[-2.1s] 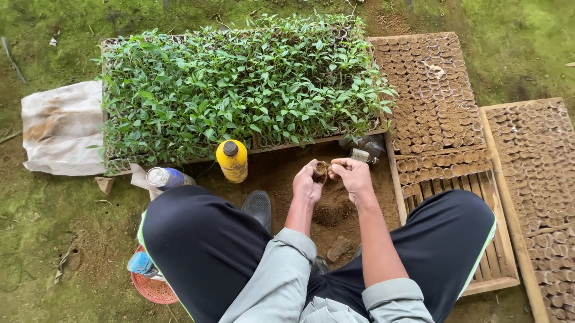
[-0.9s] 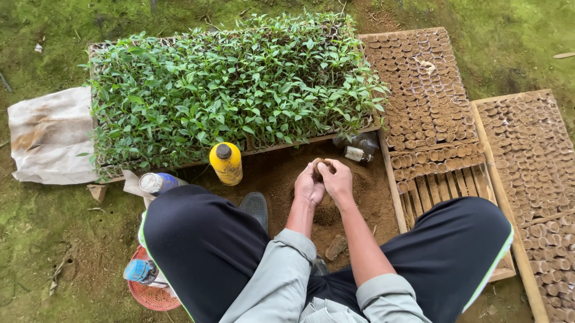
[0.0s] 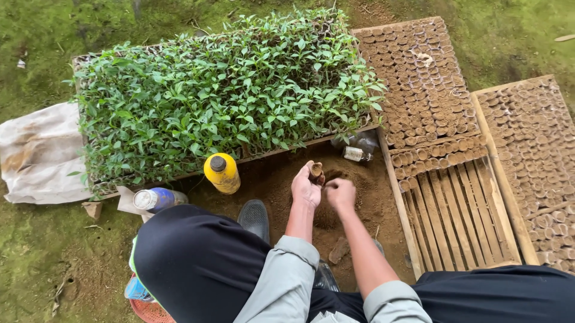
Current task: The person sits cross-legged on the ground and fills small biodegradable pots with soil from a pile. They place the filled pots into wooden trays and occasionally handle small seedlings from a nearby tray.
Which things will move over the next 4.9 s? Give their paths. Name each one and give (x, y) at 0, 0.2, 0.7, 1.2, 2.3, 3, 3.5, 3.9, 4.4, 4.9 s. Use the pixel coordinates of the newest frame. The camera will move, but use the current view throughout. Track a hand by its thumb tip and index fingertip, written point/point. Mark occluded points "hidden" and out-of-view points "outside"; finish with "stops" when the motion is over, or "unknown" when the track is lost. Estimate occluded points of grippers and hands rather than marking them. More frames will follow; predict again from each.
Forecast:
small soil-filled pot: (316, 170) (321, 172) (333, 172) (337, 173) (428, 179) (420, 173) stops
left hand: (305, 164)/(310, 161) (311, 163)/(315, 160) (328, 164)/(328, 160) (327, 164)/(333, 161) (401, 186)/(392, 178) (387, 184)/(383, 181) (358, 179)/(359, 175) (337, 168)/(339, 169) (328, 169)/(330, 169) (326, 167)/(329, 169)
right hand: (324, 188)/(323, 185) (335, 172)/(335, 165) (338, 165)/(344, 161) (341, 169)/(350, 168) (433, 176)/(431, 176) (418, 168)/(421, 169) (380, 163)/(380, 162) (371, 159)/(372, 157) (371, 150)/(369, 145) (354, 159)/(353, 157)

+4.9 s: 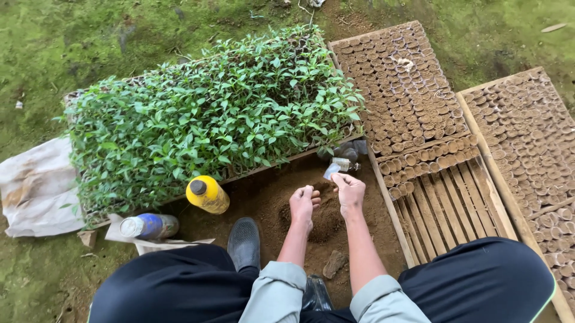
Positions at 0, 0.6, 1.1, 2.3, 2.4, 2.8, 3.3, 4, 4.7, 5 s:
small translucent plastic seedling bag: (332, 170) (309, 188) (310, 188) (307, 189) (304, 190) (302, 191) (291, 191) (295, 189) stops
left hand: (308, 186)/(312, 188) (304, 190)/(299, 185) (303, 189)/(298, 185) (303, 192)/(303, 189) (300, 193)/(300, 190) (299, 195)/(299, 193) (288, 197)/(289, 195) (293, 196)/(294, 195) (297, 197)/(298, 194) (298, 197)/(299, 194)
right hand: (333, 176)/(333, 174) (322, 189)/(321, 189) (317, 186)/(314, 187) (310, 188)/(310, 191) (307, 190)/(308, 194) (306, 194)/(305, 192) (296, 210)/(297, 190) (300, 190)/(299, 186) stops

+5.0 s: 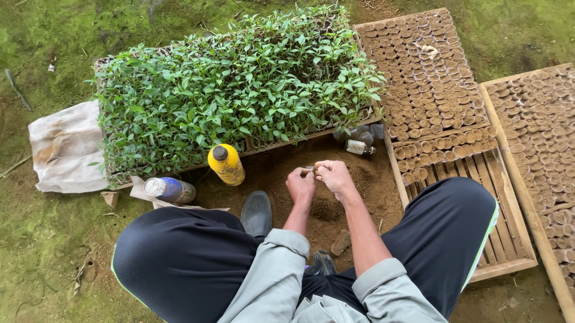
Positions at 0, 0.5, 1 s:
right hand: (319, 169)/(315, 163) (321, 176)/(316, 173) (321, 177)/(317, 175)

